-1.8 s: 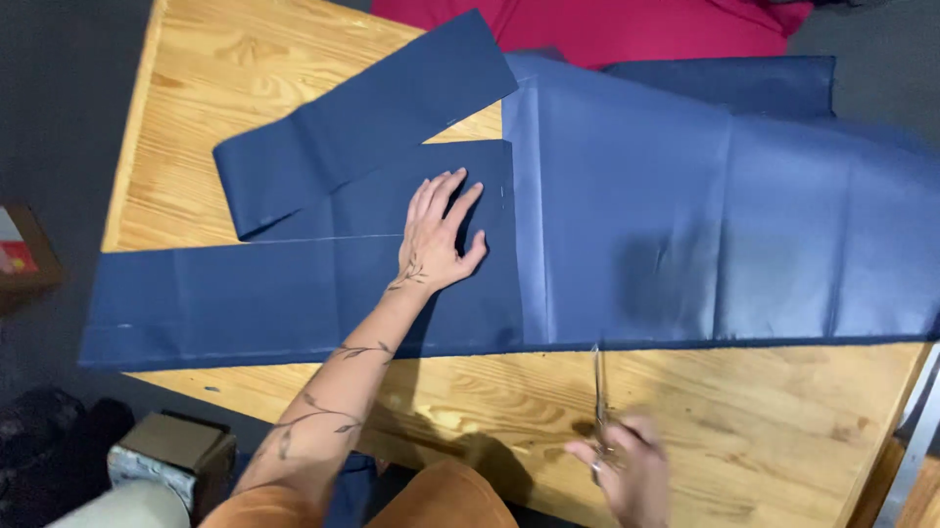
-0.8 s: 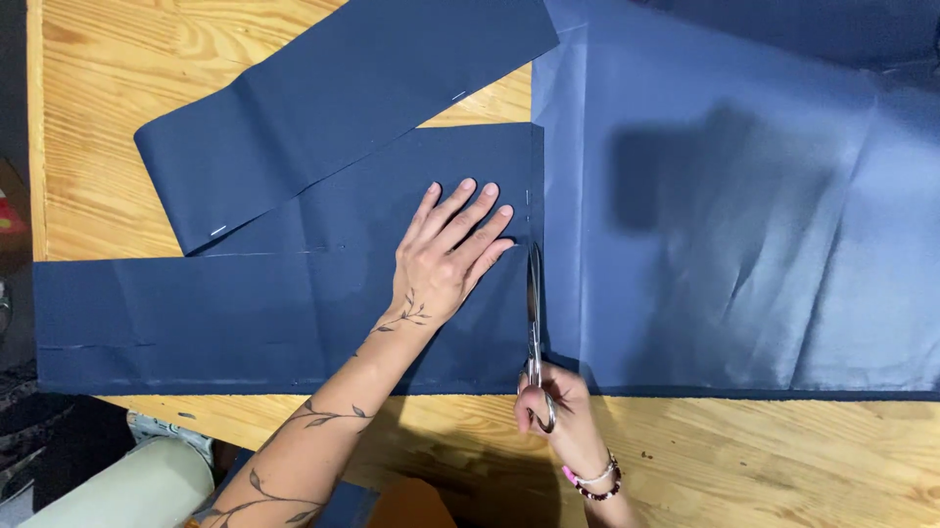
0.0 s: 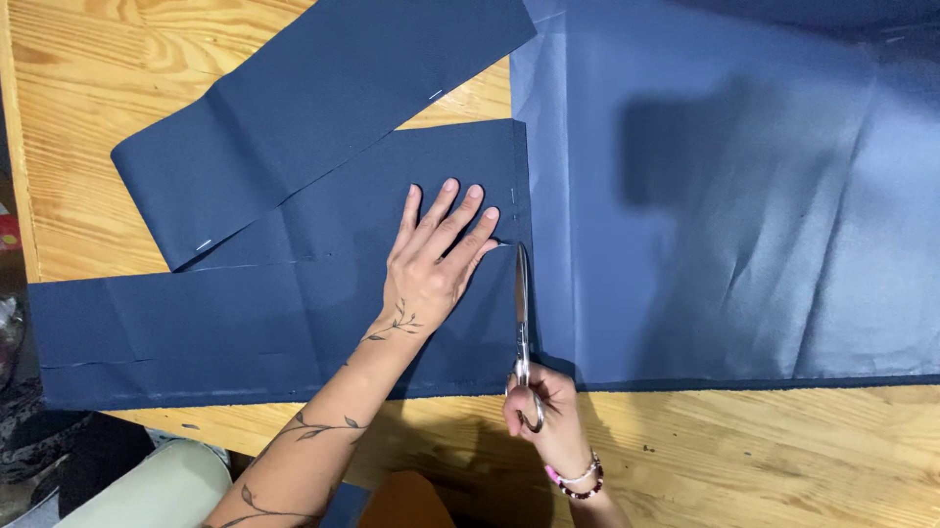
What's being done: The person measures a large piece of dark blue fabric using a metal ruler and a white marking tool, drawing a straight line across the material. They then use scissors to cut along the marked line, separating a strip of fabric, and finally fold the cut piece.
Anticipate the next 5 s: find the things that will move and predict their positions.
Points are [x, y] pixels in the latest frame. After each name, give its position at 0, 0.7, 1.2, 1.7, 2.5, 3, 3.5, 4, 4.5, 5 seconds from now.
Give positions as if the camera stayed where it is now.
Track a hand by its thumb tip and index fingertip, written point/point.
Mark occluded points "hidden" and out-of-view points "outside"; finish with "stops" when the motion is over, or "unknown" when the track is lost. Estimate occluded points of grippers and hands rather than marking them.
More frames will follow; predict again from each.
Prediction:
silver metal scissors: [523, 345] [491, 353] [475, 332] [469, 328] [465, 316] [540, 336] [537, 324] [538, 322] [671, 255] [662, 252]
right hand: [511, 396]/[518, 421] [451, 408]/[448, 417] [441, 372]/[431, 387] [433, 370]/[422, 379] [422, 347]/[418, 372] [526, 397]/[531, 399] [510, 377]/[525, 394] [517, 371]/[520, 390] [654, 325]/[677, 305] [520, 216]/[546, 199]

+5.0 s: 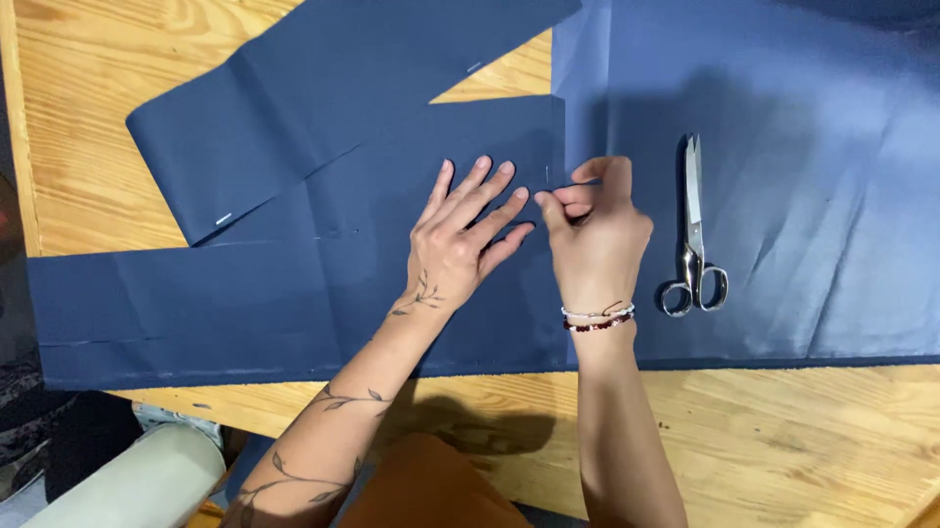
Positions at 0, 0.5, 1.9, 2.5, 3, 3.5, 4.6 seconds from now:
silver metal scissors: [693, 235] [693, 235] [565, 334] [553, 273] [552, 271] [553, 248] [553, 240]
small metal sewing pin: [546, 176] [563, 351] hidden hidden hidden hidden hidden
left hand: [531, 224]/[527, 194] [527, 219]/[526, 194] [517, 218]/[515, 219] stops
right hand: [547, 199]/[577, 181] [588, 357]/[580, 383] [555, 393]/[553, 404] [528, 319]/[534, 340] [526, 313]/[526, 334] [525, 287]/[538, 325] [520, 274]/[542, 319]

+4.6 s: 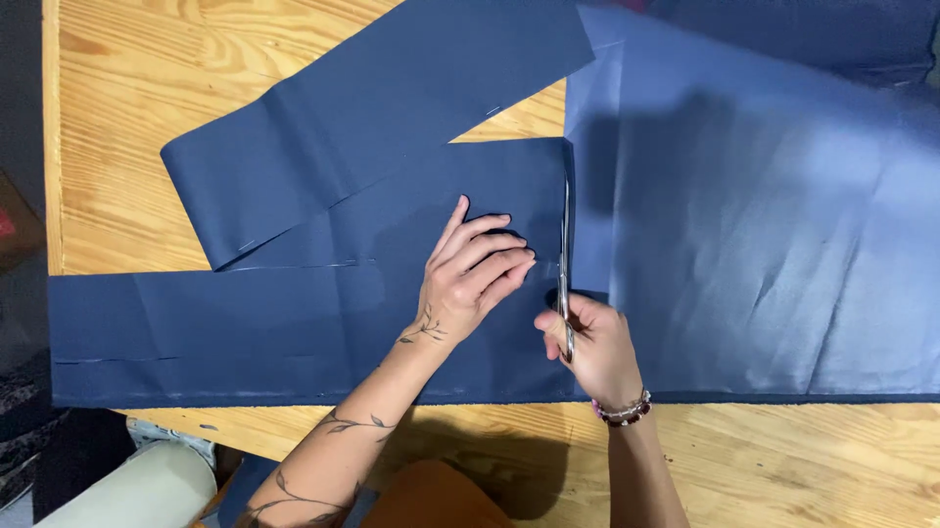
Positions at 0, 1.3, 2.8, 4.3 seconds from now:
silver metal scissors: [566, 276] [576, 235] [580, 448] [611, 449]
left hand: [532, 261]/[532, 254] [526, 254]/[523, 248] [540, 373]/[549, 321] [539, 352]/[540, 333]
right hand: [531, 306]/[551, 349] [540, 266]/[558, 308] [565, 505]/[568, 500] [576, 491]/[583, 462]

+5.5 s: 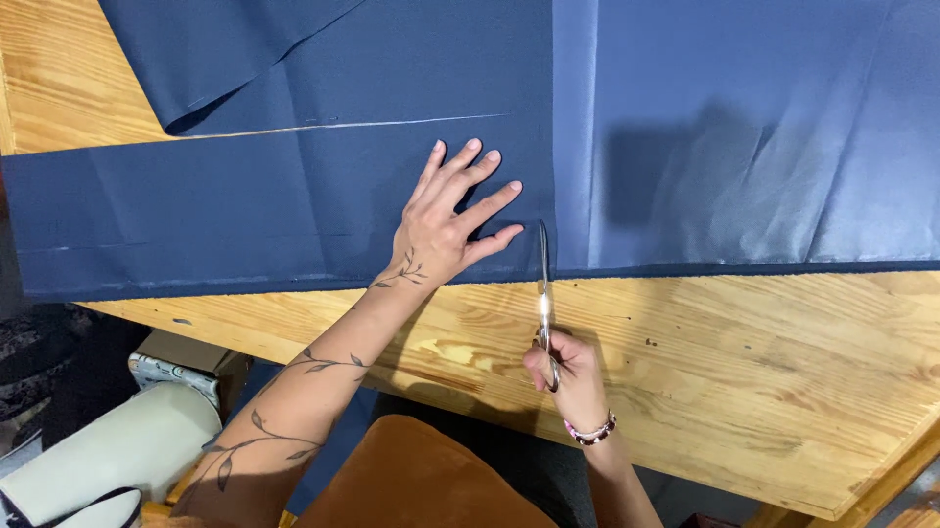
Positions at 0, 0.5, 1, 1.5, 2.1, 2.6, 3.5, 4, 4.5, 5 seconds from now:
silver metal scissors: [545, 308] [548, 307] [547, 287] [545, 272] [545, 255] [545, 257] [545, 222] stops
right hand: [524, 350]/[535, 374] [522, 351]/[538, 371] [519, 328]/[527, 348] [517, 310]/[523, 333] [516, 295]/[523, 318] [515, 301]/[528, 331] [514, 259]/[521, 288] [516, 261]/[520, 287] [515, 256]/[528, 290] [511, 255]/[524, 288]

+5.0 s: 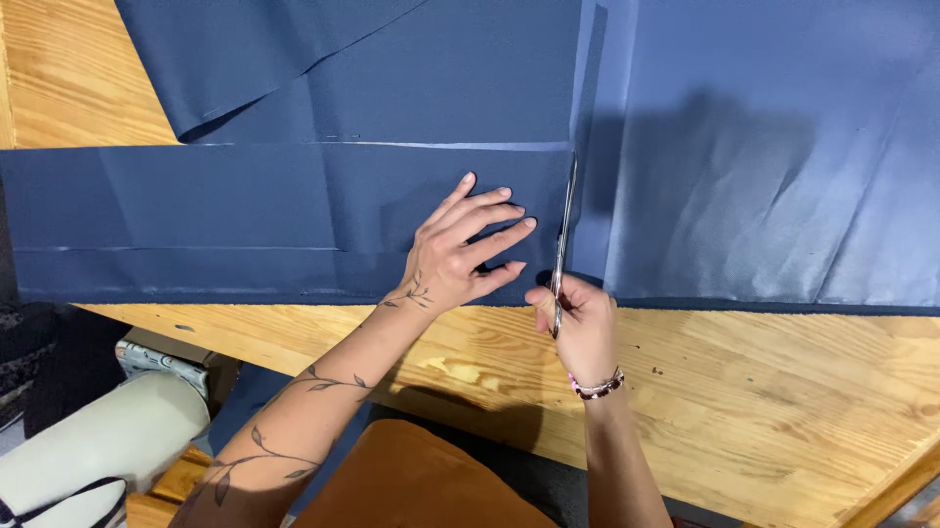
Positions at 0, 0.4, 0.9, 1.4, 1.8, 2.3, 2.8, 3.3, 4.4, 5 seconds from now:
silver metal scissors: [562, 249] [562, 248] [563, 247] [607, 276] [776, 326] [784, 319] stops
left hand: [527, 254]/[534, 227] [527, 256]/[533, 226] [528, 254]/[534, 225] [520, 255]/[532, 217] [507, 233]/[527, 207] [499, 245]/[526, 200] [541, 312]/[556, 271] [550, 351]/[574, 334] [530, 363]/[542, 349] [456, 359]/[465, 351]
right hand: [524, 284]/[534, 316] [524, 279]/[532, 311] [523, 277]/[534, 315] [559, 312]/[564, 335] [733, 351]/[763, 366] [618, 340]/[632, 321] [612, 323]/[623, 319] [588, 349]/[596, 343] [744, 431]/[743, 435] [709, 414]/[721, 415]

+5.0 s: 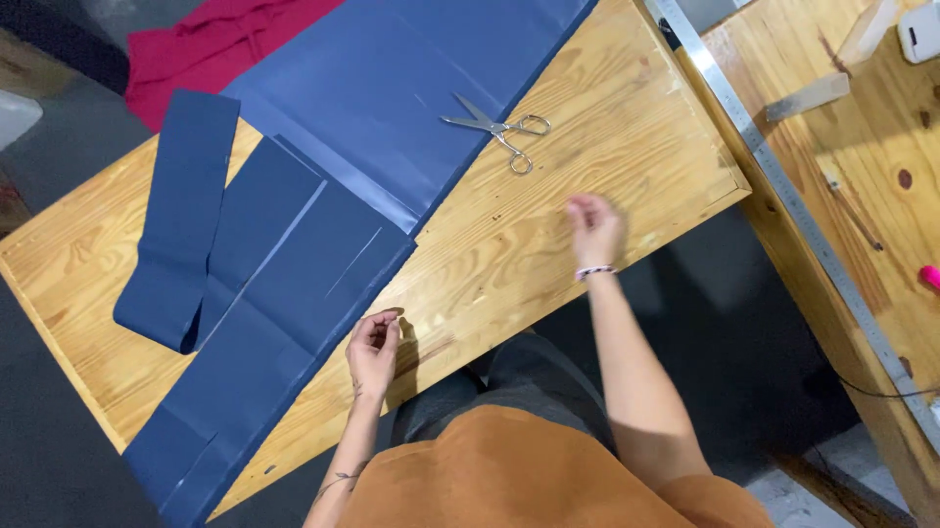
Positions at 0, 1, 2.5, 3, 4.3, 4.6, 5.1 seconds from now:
silver metal scissors: [498, 131] [498, 131] [498, 131] [490, 124] [523, 100] stops
narrow dark blue fabric strip: [300, 367] [300, 367] [300, 367] [295, 356] [295, 382] [290, 385] [286, 376]
left hand: [395, 323]/[394, 314] [393, 322]/[391, 313] [495, 246]/[452, 210] [411, 268]/[379, 241] [320, 305]/[319, 306] [323, 301]/[319, 304] [331, 302]/[323, 308]
right hand: [571, 206]/[573, 198] [622, 187]/[622, 183] [651, 152]/[655, 147] [507, 177]/[503, 114] [485, 254]/[475, 247] [349, 320]/[364, 318] [567, 168]/[566, 163]

